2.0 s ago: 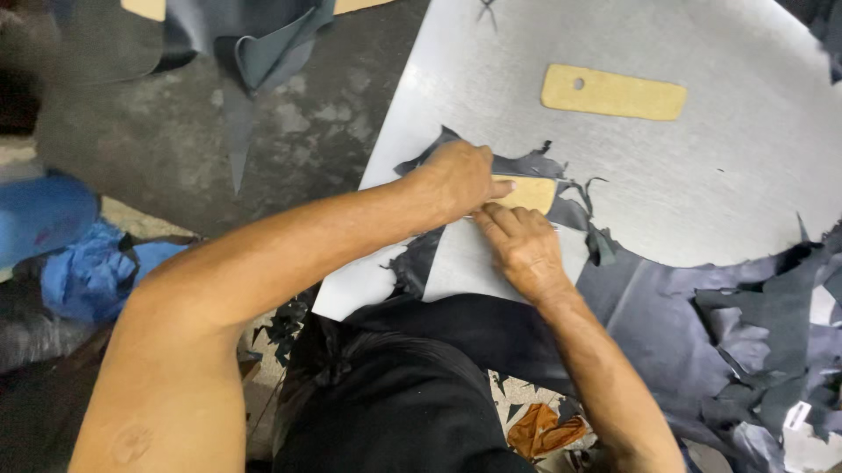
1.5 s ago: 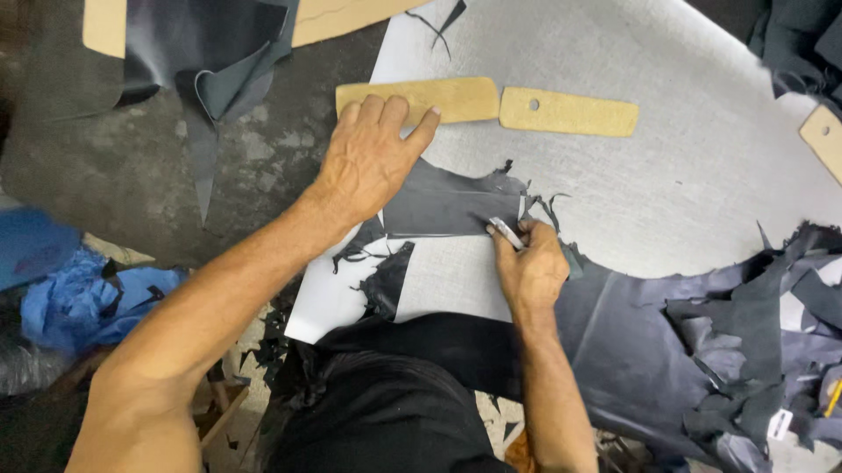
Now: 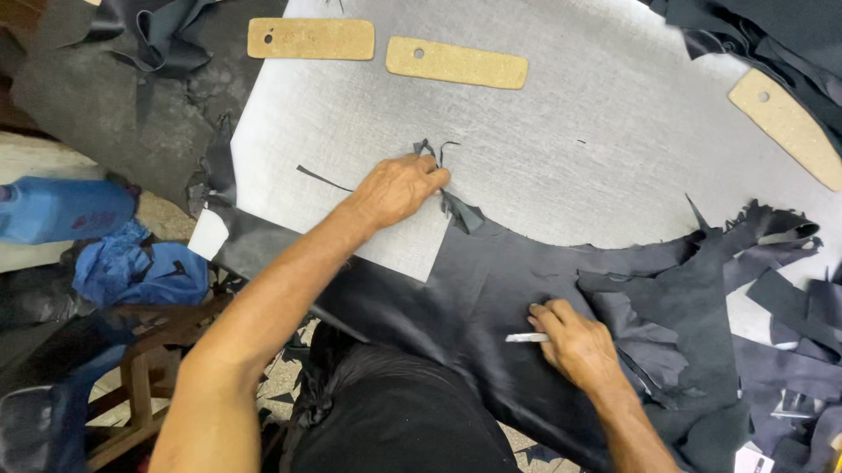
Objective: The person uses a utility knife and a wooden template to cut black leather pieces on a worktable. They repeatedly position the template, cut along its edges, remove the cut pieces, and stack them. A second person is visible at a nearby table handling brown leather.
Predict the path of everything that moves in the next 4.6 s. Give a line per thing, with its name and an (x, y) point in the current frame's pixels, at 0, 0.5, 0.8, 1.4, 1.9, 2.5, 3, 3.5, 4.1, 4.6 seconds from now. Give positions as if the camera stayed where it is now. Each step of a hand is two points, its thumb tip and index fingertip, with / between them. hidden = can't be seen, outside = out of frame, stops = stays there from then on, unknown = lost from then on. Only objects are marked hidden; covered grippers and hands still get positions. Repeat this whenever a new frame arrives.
silver utility knife: (525, 338) (643, 296) (526, 229) (557, 258) (425, 199) (617, 380) (660, 389) (753, 401) outside (710, 433)
large black leather hide: (493, 302) (493, 302) (494, 313) (484, 300) (344, 227) (378, 224) (386, 232) (394, 219) (462, 256) (479, 274)
right hand: (548, 319)/(547, 302) (656, 289)/(665, 271) (524, 233)/(541, 208) (561, 246)/(564, 254) (431, 181)/(431, 167) (614, 369)/(647, 371) (635, 373)/(679, 396) (721, 370)/(755, 374) (708, 456)/(720, 470) (678, 416)/(692, 434)

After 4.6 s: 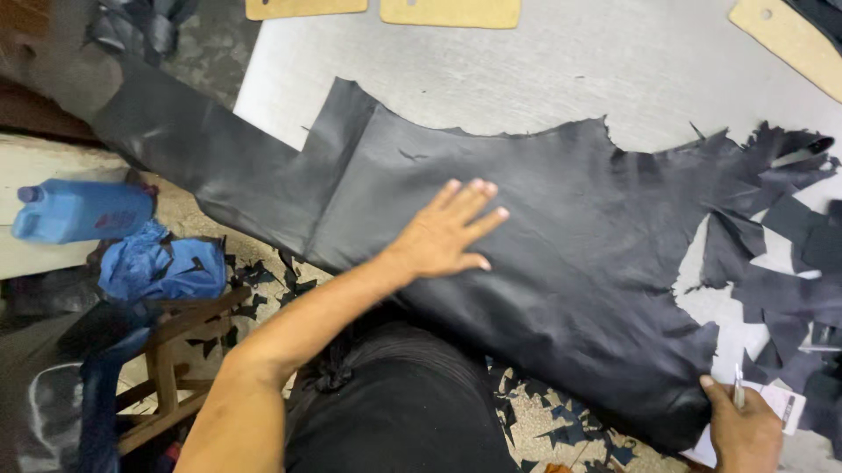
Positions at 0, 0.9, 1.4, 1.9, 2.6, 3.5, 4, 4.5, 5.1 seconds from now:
silver utility knife: (738, 390) (517, 311) (486, 317) (448, 386) (501, 387) (600, 375) (611, 371) (646, 346) (589, 384)
large black leather hide: (487, 236) (460, 203) stops
long curved tan template: outside outside outside outside hidden (457, 261) (471, 254) (488, 225) (458, 238)
left hand: (486, 266)/(503, 207) (344, 94)/(352, 66) outside (306, 48)/outside (301, 187)/(316, 161) (442, 308)/(442, 323) (307, 239)/(299, 209) (327, 216)/(319, 185) (310, 209)/(309, 187)
right hand: (703, 375)/(719, 393) (513, 309)/(521, 309) (482, 309)/(492, 307) (449, 387)/(457, 382) (504, 376)/(513, 371) (600, 362)/(620, 351) (610, 359)/(625, 351) (639, 341)/(654, 328) (592, 368)/(616, 362)

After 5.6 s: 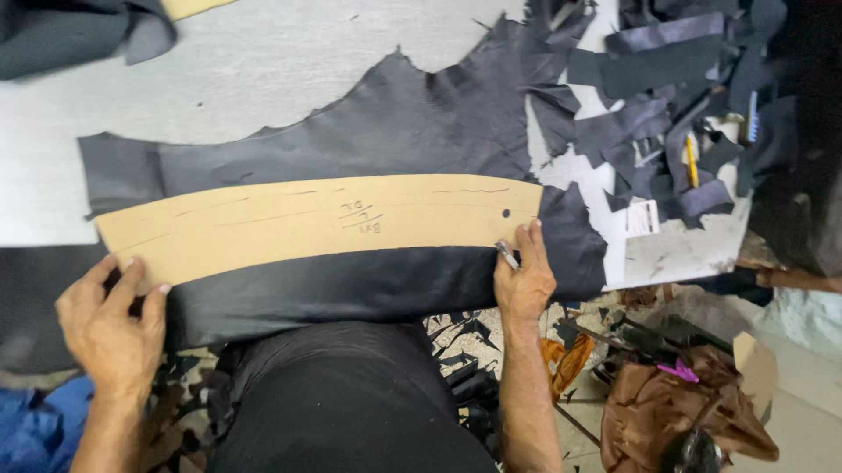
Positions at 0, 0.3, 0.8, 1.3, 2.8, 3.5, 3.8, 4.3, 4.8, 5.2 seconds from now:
silver utility knife: (508, 256) (537, 245) (542, 248) (552, 241) (512, 263) (509, 266) (542, 248) (233, 190) (236, 182) (447, 184)
long curved tan template: (335, 215) (372, 246) (369, 204) (379, 197) (328, 209) (344, 216) (350, 218) (336, 216) stops
left hand: (163, 291)/(141, 270) (177, 330)/(167, 327) (191, 279)/(162, 247) (199, 270)/(169, 243) unknown
right hand: (507, 244)/(523, 229) (524, 241)/(539, 228) (527, 242)/(541, 228) (532, 229)/(542, 214) (509, 248)/(521, 231) (508, 248)/(519, 233) (529, 245)/(545, 227) (267, 190)/(243, 183) (280, 191)/(247, 173) (482, 200)/(462, 180)

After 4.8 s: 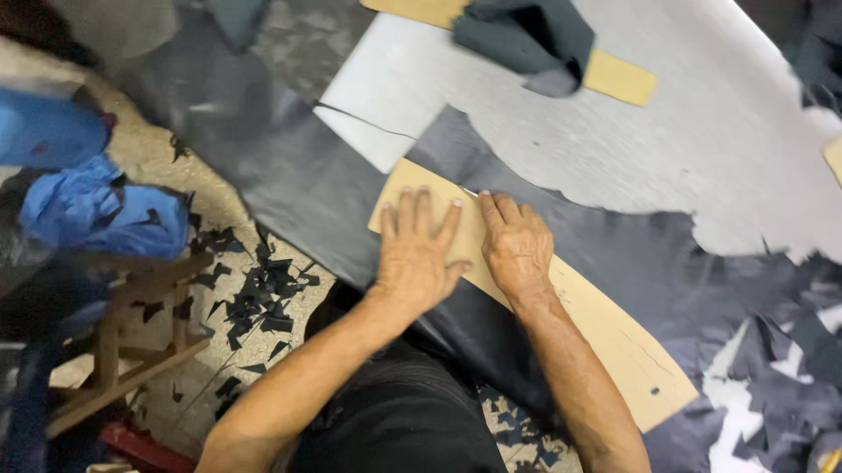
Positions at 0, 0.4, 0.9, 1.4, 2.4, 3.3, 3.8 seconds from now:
silver utility knife: (472, 193) (605, 316) (659, 405) (642, 387) (645, 354) (426, 275) hidden
left hand: (469, 264)/(454, 200) (430, 254)/(412, 189) (543, 326)/(562, 298) (604, 389)/(648, 369) (601, 398)/(640, 373) (470, 200)/(464, 184) (491, 219)/(481, 208)
right hand: (495, 224)/(487, 195) (622, 350)/(622, 324) (654, 417)/(667, 412) (626, 400)/(634, 398) (656, 382)/(658, 363) (422, 294)/(430, 284) (403, 206)/(412, 209)

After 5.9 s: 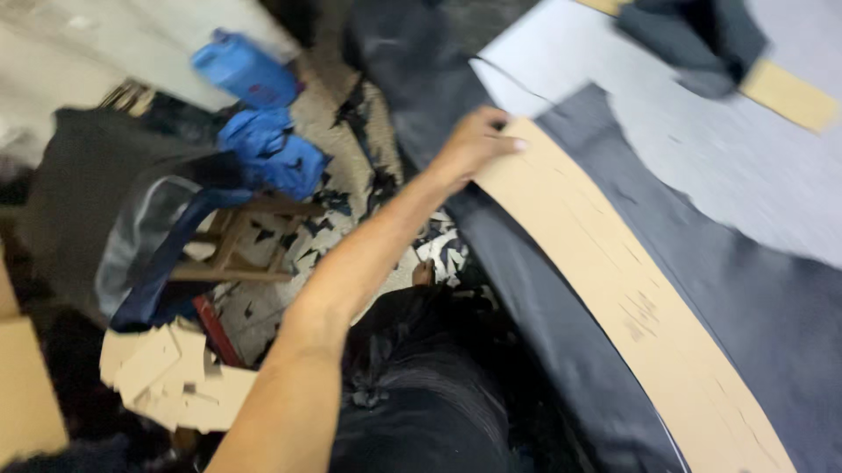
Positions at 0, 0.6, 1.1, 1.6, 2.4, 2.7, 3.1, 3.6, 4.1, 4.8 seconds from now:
silver utility knife: hidden hidden (514, 321) (601, 458) outside (553, 258) (621, 351) outside outside outside
large black leather hide: (684, 276) (684, 276) (684, 276) (684, 276) (684, 276) (684, 276) (684, 276) (684, 276) (684, 276) (710, 281)
long curved tan template: (629, 296) (38, 269) hidden hidden hidden hidden hidden hidden hidden hidden
curved black leather panel: hidden hidden hidden (635, 292) (610, 304) (579, 256) (552, 259) outside hidden hidden
left hand: (527, 150)/(515, 121) (74, 401)/(72, 383) (261, 372)/(258, 370) (398, 224)/(400, 213) (516, 159)/(510, 136) (523, 177)/(528, 141) (504, 189)/(518, 157) outside unknown

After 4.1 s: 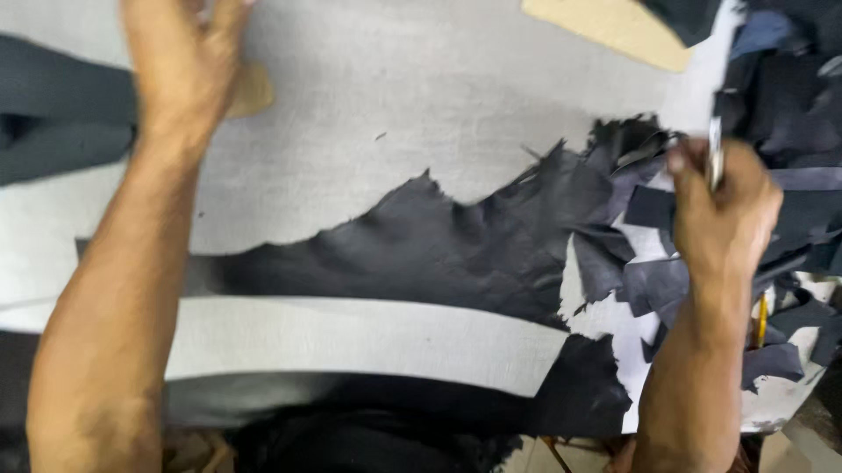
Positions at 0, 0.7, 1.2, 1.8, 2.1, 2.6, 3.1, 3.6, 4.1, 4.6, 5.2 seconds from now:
silver utility knife: (714, 151) (600, 247) (635, 279) (498, 318) (496, 328) (491, 326) (417, 299) (219, 264) (388, 284) (371, 343) (239, 310)
large black leather hide: (382, 263) (381, 251) (407, 295) (312, 349) stops
narrow short yellow template: (250, 89) (250, 89) (250, 89) (250, 89) (205, 102) (245, 315) (227, 322) (175, 350) stops
floppy dark grey leather piece: (63, 108) (63, 108) (63, 108) outside (60, 27) hidden hidden hidden hidden hidden hidden
right hand: (683, 164)/(692, 153) (575, 265)/(593, 271) (596, 253)/(608, 265) (496, 311)/(504, 312) (494, 316)/(499, 319) (491, 316)/(494, 320) (422, 314)/(424, 291) (262, 280)/(224, 258) (405, 305)/(398, 287) (369, 347)/(375, 334) (267, 315)/(241, 300)

